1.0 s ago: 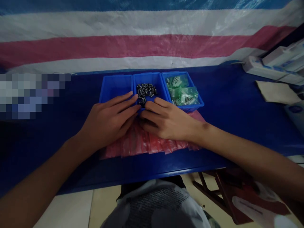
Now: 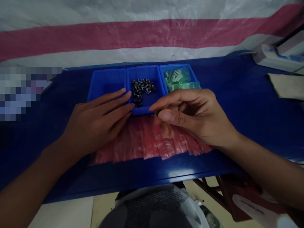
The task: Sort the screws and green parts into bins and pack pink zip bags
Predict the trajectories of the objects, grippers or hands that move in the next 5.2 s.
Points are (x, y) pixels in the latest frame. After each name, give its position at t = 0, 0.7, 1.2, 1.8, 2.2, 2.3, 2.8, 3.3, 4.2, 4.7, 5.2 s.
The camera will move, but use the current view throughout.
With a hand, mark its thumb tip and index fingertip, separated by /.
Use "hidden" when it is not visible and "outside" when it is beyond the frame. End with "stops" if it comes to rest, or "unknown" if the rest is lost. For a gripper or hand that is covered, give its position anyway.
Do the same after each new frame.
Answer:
small black cylindrical part: hidden hidden hidden hidden hidden hidden hidden hidden (162, 112) (151, 105) (148, 99)
left hand: (126, 113)/(134, 107) (126, 113)/(133, 107) (126, 113)/(132, 107) (128, 113)/(133, 106) (128, 114)/(132, 107) (128, 113)/(133, 107) (126, 113)/(133, 107) (127, 113)/(133, 107) (127, 114)/(133, 107) (127, 113)/(133, 107) (92, 167)/(111, 149)
right hand: (152, 117)/(152, 115) (151, 121)/(155, 125) (150, 123)/(156, 127) (148, 130)/(146, 125) (145, 130)/(151, 125) (149, 115)/(150, 115) (163, 114)/(154, 111) (160, 116)/(153, 120) (156, 121)/(150, 107) (162, 97)/(152, 101) (191, 146)/(180, 127)

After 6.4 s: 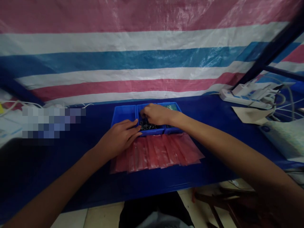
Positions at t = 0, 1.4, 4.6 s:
pink zip bag with parts: (191, 148) (191, 148) (157, 113)
left hand: (140, 133)/(143, 129) (139, 131)/(146, 131) (139, 122)/(134, 124)
right hand: (141, 125)/(140, 117) (163, 127)/(160, 133) unknown

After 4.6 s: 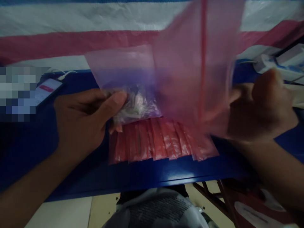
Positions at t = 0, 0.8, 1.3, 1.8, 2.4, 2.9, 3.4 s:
pink zip bag with parts: (164, 85) (119, 86) (122, 98) stops
pink zip bag with parts: (202, 143) (202, 143) (202, 143) (202, 143) (202, 143) (200, 142) (199, 167)
left hand: (135, 98)/(127, 101) (114, 88)/(103, 71) (114, 92)/(118, 82) (130, 99)/(129, 91) (141, 111)/(141, 92) (143, 121)/(152, 105) (160, 170)/(176, 130)

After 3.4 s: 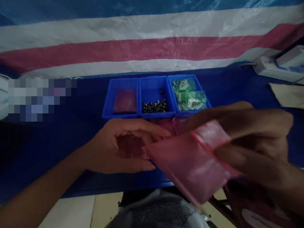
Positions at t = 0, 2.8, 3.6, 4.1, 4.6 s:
pink zip bag with parts: (190, 161) (172, 86) (117, 93) (125, 96) (125, 96)
left hand: (158, 167)/(171, 130) (134, 103)/(128, 101) (106, 87)/(102, 75) (128, 112)/(132, 98) (135, 119)/(135, 96)

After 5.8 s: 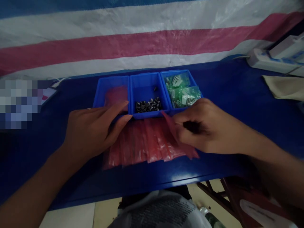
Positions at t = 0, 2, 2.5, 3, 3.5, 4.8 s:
pink zip bag with parts: (181, 137) (136, 109) (141, 95) (134, 117) (103, 87) (113, 99)
right hand: (177, 127)/(195, 141) (188, 133)/(182, 109) (180, 93)/(193, 107) (158, 120)/(147, 118) (176, 104)/(161, 106) (161, 127)/(150, 127)

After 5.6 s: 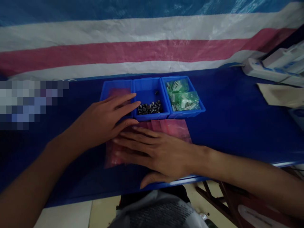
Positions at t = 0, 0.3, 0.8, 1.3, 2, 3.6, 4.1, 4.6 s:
pink zip bag with parts: (177, 131) (182, 131) (186, 147) (186, 147) (179, 144) (142, 108) (151, 72) (141, 101)
bunch of folded pink zip bags: (135, 143) (141, 143) stops
left hand: (134, 121)/(139, 105) (135, 118)/(141, 110) (136, 119)/(143, 112) (136, 118)/(141, 113) (140, 121)/(141, 111) unknown
right hand: (136, 194)/(119, 155) (137, 185)/(127, 156) (170, 121)/(185, 139) (165, 114)/(164, 111) (172, 136)/(187, 145) (182, 118)/(180, 112) (182, 98)/(184, 101) (163, 121)/(157, 119)

